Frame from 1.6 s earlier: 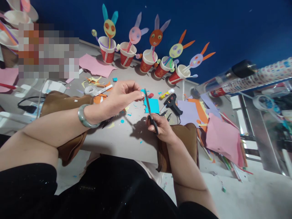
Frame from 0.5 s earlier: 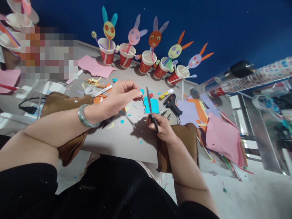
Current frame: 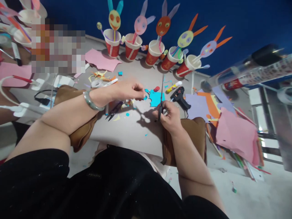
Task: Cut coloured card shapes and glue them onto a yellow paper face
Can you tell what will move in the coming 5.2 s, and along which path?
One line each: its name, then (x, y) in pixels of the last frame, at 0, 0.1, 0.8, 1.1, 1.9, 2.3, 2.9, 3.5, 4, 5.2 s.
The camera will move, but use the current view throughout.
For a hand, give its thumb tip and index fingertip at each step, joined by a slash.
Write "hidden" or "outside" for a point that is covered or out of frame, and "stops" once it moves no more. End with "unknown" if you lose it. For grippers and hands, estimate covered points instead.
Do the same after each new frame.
black-handled scissors: (161, 105) (163, 103) (151, 105) (167, 97) (182, 92) (182, 89) (179, 89) (178, 88) (178, 88) (173, 98)
small blue card cutout: (145, 98) (138, 110) hidden hidden hidden hidden hidden hidden hidden hidden
left hand: (144, 98)/(141, 100) (137, 107)/(135, 109) (127, 110)/(125, 109) (133, 107)/(134, 108) (137, 113)/(138, 116) (126, 108)/(128, 107) (130, 115)/(137, 100) (126, 112)/(141, 88) (124, 112)/(139, 90) (149, 78)/(134, 88)
right hand: (151, 110)/(160, 113) (150, 109)/(162, 113) (149, 110)/(160, 113) (160, 100)/(167, 109) (176, 92)/(172, 102) (174, 95)/(171, 104) (172, 96)/(170, 105) (170, 97)/(170, 104) (170, 97)/(169, 104) (162, 100)/(169, 107)

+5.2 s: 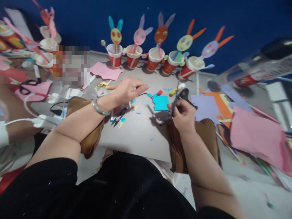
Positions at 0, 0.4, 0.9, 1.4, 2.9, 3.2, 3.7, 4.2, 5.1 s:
black-handled scissors: (175, 102) (234, 114) (246, 137) outside outside outside (191, 215) outside (162, 186)
large pink card sheet: (258, 135) (258, 135) (258, 135) (270, 134) (164, 137) (164, 138) (143, 144) (137, 150) (132, 139)
left hand: (149, 85)/(135, 94) (149, 98)/(137, 101) (147, 100)/(137, 102) (168, 137)/(160, 134) (152, 146)/(150, 133) (151, 148)/(150, 135) (127, 136)/(128, 117) (136, 140)/(132, 138) (141, 118)/(143, 117)
right hand: (164, 104)/(172, 110) (181, 104)/(185, 105) (224, 131)/(234, 131) (241, 138)/(247, 134) (188, 157)/(194, 159) (193, 161)/(200, 166) (167, 165)/(170, 169) (161, 166)/(163, 172) (154, 162)/(157, 165)

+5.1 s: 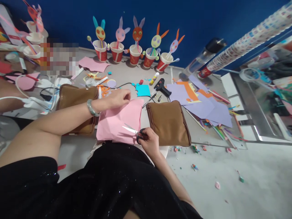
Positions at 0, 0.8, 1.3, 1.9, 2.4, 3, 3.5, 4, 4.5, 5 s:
black-handled scissors: (137, 133) (164, 103) (153, 96) (145, 95) (145, 95) (145, 95) (145, 95) (145, 95) hidden hidden
large pink card sheet: (120, 120) (123, 126) (123, 124) (123, 124) (124, 124) (120, 116) (123, 122) (124, 122) stops
clear pen with black grip: (149, 100) (149, 100) (149, 100) (147, 102) (135, 99) (132, 103) (139, 105) (139, 103) (146, 84) (142, 81)
left hand: (127, 101)/(128, 100) (132, 123)/(133, 112) (130, 132)/(135, 114) (132, 131)/(136, 113) (134, 130)/(139, 118) (133, 133)/(130, 139) (137, 120)/(139, 124) (135, 121)/(137, 123) (132, 117)/(134, 120) (131, 117)/(133, 121)
right hand: (139, 136)/(141, 137) (172, 115)/(178, 112) (169, 103)/(171, 102) (154, 97)/(152, 99) (131, 99)/(129, 99) (128, 108)/(132, 108) (136, 111)/(140, 111) (136, 108)/(138, 108) (143, 88)/(142, 87) (141, 83)/(140, 84)

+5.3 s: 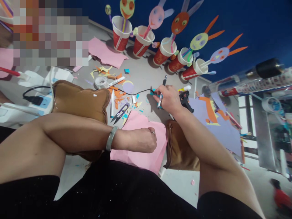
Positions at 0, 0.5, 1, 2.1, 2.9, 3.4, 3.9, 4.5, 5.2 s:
clear pen with black grip: (162, 92) (163, 89) (162, 87) (157, 84) (129, 99) (170, 97) (178, 91) (177, 131) (180, 134)
small red cap: (164, 91) (164, 91) (164, 91) (164, 91) (164, 91) (164, 91) (164, 91) (163, 122) (169, 126)
left hand: (148, 137)/(148, 139) (148, 137)/(148, 139) (147, 137)/(148, 139) (148, 137)/(148, 140) (149, 138)/(146, 140) (147, 137)/(148, 138) (147, 148)/(150, 134) (146, 149)/(151, 130) (143, 150)/(147, 132)
right hand: (154, 95)/(156, 95) (156, 91)/(159, 91) (152, 90)/(158, 88) (147, 86)/(153, 83) (124, 103)/(126, 104) (157, 95)/(163, 94) (168, 95)/(169, 91) (166, 122)/(170, 123) (167, 129)/(172, 129)

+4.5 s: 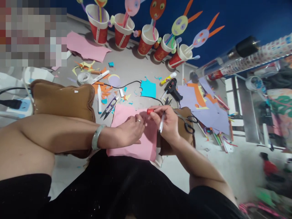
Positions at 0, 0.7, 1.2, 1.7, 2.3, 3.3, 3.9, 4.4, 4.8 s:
clear pen with black grip: (163, 117) (169, 121) (161, 114) (157, 114) (160, 112) (156, 114) (148, 112) (144, 110) (145, 111)
small red cap: (151, 111) (158, 115) (150, 112) (147, 112) (149, 111) (144, 114) (137, 112) (133, 111) (134, 111)
right hand: (153, 111)/(157, 111) (157, 118)/(161, 117) (151, 115)/(152, 114) (147, 115)/(148, 114) (149, 114)/(150, 112) (142, 116)/(149, 113) (138, 116)/(139, 114) (133, 114)/(134, 113) (133, 115)/(135, 112)

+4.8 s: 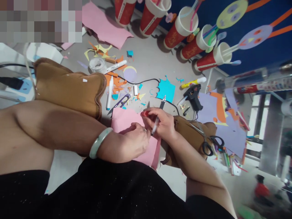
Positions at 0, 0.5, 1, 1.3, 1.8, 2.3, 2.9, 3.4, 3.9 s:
clear pen with black grip: (159, 116) (159, 115) (162, 115) (161, 115) (161, 115) (160, 114) (171, 90) (146, 97) (145, 96)
left hand: (139, 142)/(143, 135) (140, 131)/(148, 123) (142, 131)/(147, 123) stops
right hand: (144, 117)/(146, 115) (145, 117)/(147, 115) (145, 118)/(150, 114) (145, 118)/(150, 114) (145, 118)/(149, 115) (146, 117)/(148, 114) (149, 99)/(149, 102) (139, 108)/(142, 112) (139, 108)/(142, 112)

